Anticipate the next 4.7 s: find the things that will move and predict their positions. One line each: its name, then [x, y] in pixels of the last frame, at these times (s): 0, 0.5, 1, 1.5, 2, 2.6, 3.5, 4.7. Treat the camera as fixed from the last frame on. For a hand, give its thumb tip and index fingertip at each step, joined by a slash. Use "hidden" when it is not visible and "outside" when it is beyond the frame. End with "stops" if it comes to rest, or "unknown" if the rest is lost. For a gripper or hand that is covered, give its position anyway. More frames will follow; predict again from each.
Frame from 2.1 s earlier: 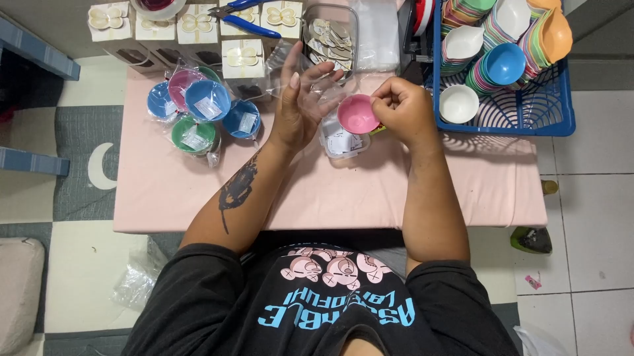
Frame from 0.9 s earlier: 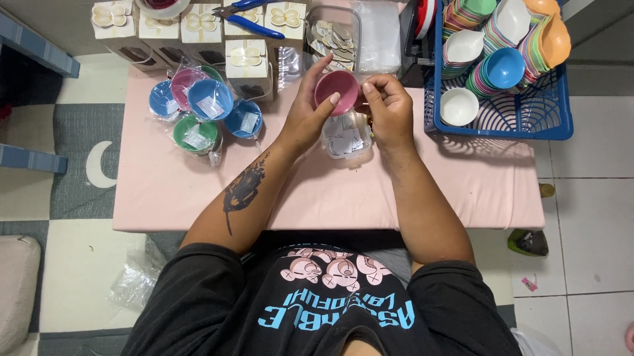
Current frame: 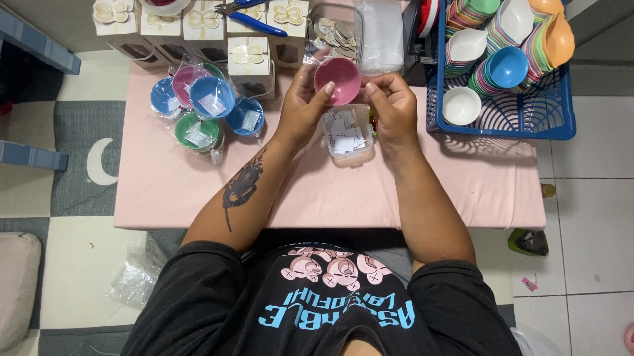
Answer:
small pink plastic bowl: [337, 81] [340, 81] [335, 78] [319, 68] [320, 70] [308, 67] [317, 70] [327, 79]
clear plastic bag: [331, 73] [336, 77] [333, 73] [323, 63] [322, 65] [314, 62] [322, 65] [332, 75]
small white paper label: hidden hidden hidden hidden hidden [369, 89] [376, 75] [361, 83]
left hand: [333, 85]/[327, 55] [337, 89]/[332, 57] [321, 77]/[326, 57] [299, 67]/[304, 55] [302, 68]/[304, 54] [290, 69]/[290, 53] [300, 73]/[302, 56] [332, 81]/[313, 55]
right hand: [368, 85]/[370, 84] [372, 83]/[377, 84] [374, 82]/[373, 76] [337, 132]/[343, 119] [342, 136]/[346, 124] [375, 91]/[381, 92] [390, 78]/[391, 74] [378, 87]/[371, 78]

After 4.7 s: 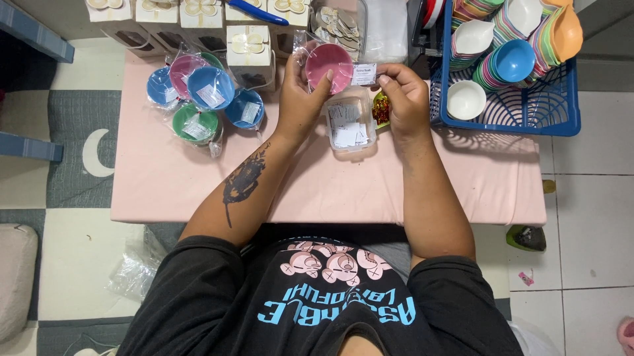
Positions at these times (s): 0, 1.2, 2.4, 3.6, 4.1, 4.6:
small pink plastic bowl: [329, 69] [336, 73] [350, 71] [358, 81] [355, 77] [345, 94]
clear plastic bag: [335, 65] [338, 69] [348, 71] [358, 79] [357, 76] [354, 87]
small white paper label: [365, 74] [363, 78] [348, 84] [355, 87] [356, 80] [345, 98]
left hand: [334, 72]/[315, 45] [339, 78]/[321, 46] [333, 73]/[322, 48] [358, 101]/[338, 45] [355, 97]/[329, 42] [363, 110]/[348, 61]
right hand: [382, 78]/[375, 69] [372, 77]/[369, 64] [374, 75]/[373, 72] [378, 73]/[374, 84] [386, 70]/[378, 66] [368, 79]/[365, 78]

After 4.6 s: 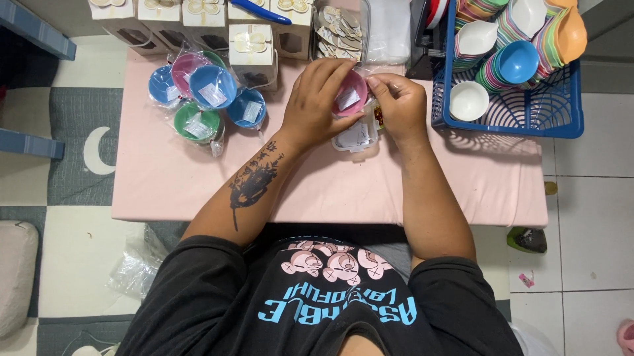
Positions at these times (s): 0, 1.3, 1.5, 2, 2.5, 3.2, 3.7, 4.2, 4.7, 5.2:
small pink plastic bowl: [348, 94] [335, 88] [333, 87] [336, 91] [344, 99] [332, 95] [333, 99] hidden hidden hidden
clear plastic bag: [357, 87] [356, 74] [354, 76] [356, 80] [356, 91] [352, 92] [351, 89] [355, 97] [348, 101] [348, 103]
small white paper label: [348, 98] [336, 89] [336, 91] [336, 94] hidden hidden hidden hidden hidden hidden
left hand: [366, 110]/[351, 61] [348, 99]/[338, 62] [354, 94]/[337, 60] [354, 99]/[343, 65] [352, 100]/[354, 73] [339, 90]/[338, 79] [335, 98]/[334, 79] [336, 93]/[338, 87] [339, 99]/[339, 92] [338, 105]/[338, 95]
right hand: [371, 80]/[368, 79] [402, 65]/[399, 61] [374, 80]/[378, 61] [387, 76]/[390, 66] [365, 84]/[369, 77] [362, 90]/[369, 82] [389, 80]/[381, 68] [340, 106]/[352, 80] [351, 96]/[351, 93] [352, 101]/[349, 95]

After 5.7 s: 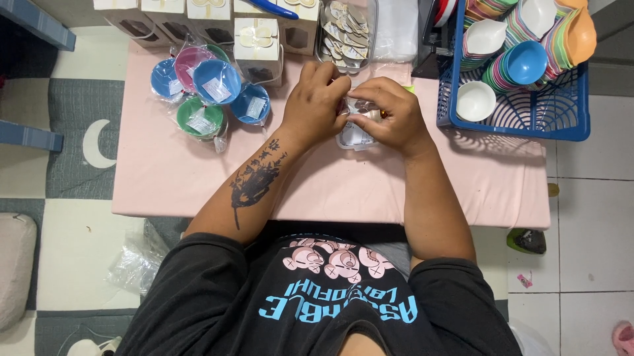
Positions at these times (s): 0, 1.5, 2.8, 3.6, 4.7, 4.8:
left hand: [346, 107]/[340, 94] [350, 86]/[350, 81] [348, 97]/[343, 91] [346, 103]/[342, 92] [346, 88]/[341, 90] [346, 86]/[341, 91]
right hand: [346, 118]/[351, 91] [362, 96]/[361, 93] [360, 98]/[359, 93] [346, 112]/[347, 101] [356, 94]/[357, 96] [357, 95]/[360, 98]

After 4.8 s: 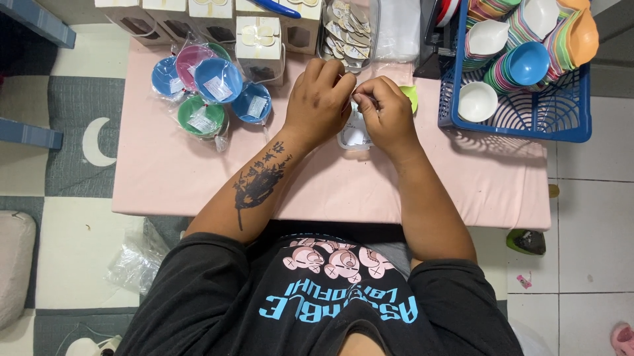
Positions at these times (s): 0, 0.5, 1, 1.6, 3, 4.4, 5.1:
small pink plastic bowl: hidden [346, 99] [345, 96] hidden [346, 80] [345, 117] [339, 106]
clear plastic bag: [353, 98] [354, 97] [353, 96] [359, 89] [351, 87] [350, 112] [346, 104]
left hand: [348, 86]/[343, 90] [357, 107]/[355, 82] [360, 92]/[350, 85] [362, 86]/[358, 75] [360, 95]/[360, 68] [312, 63]/[349, 92] [355, 124]/[349, 98]
right hand: [359, 95]/[361, 98] [367, 93]/[366, 93] [362, 97]/[363, 94] [364, 91]/[366, 85] [365, 95]/[366, 91] [368, 101]/[370, 96] [359, 97]/[357, 98]

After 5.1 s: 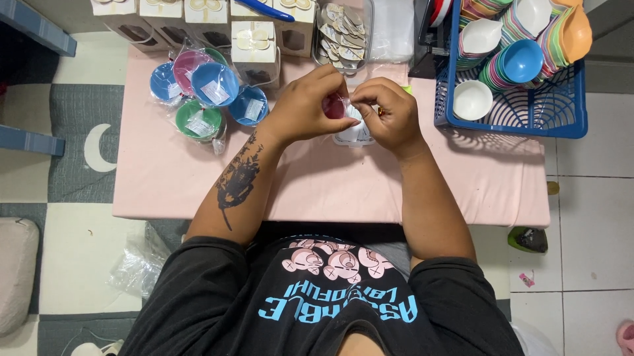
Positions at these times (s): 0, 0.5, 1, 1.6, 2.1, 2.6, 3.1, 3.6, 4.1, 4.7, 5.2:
small pink plastic bowl: [334, 107] [336, 115] [333, 110] [333, 106] [334, 121] [335, 122] [338, 111] [335, 109] [330, 101] stops
clear plastic bag: [341, 105] [342, 107] [342, 105] [348, 102] [345, 114] [344, 114] [350, 103] [354, 96] [348, 91] stops
left hand: [351, 124]/[344, 99] [352, 112]/[349, 98] [348, 110]/[349, 103] [348, 108]/[350, 107] [348, 119]/[349, 119] [350, 120]/[349, 119] [354, 111]/[351, 111] [350, 108]/[347, 106] [343, 97]/[343, 95] stops
right hand: [353, 98]/[351, 99] [356, 100]/[354, 99] [358, 97]/[356, 96] [369, 84]/[366, 80] [350, 111]/[355, 106] [354, 106]/[362, 117] [367, 89]/[370, 109] [381, 77]/[374, 98] [403, 96]/[398, 89] [392, 102]/[388, 101] [394, 103]/[387, 100]

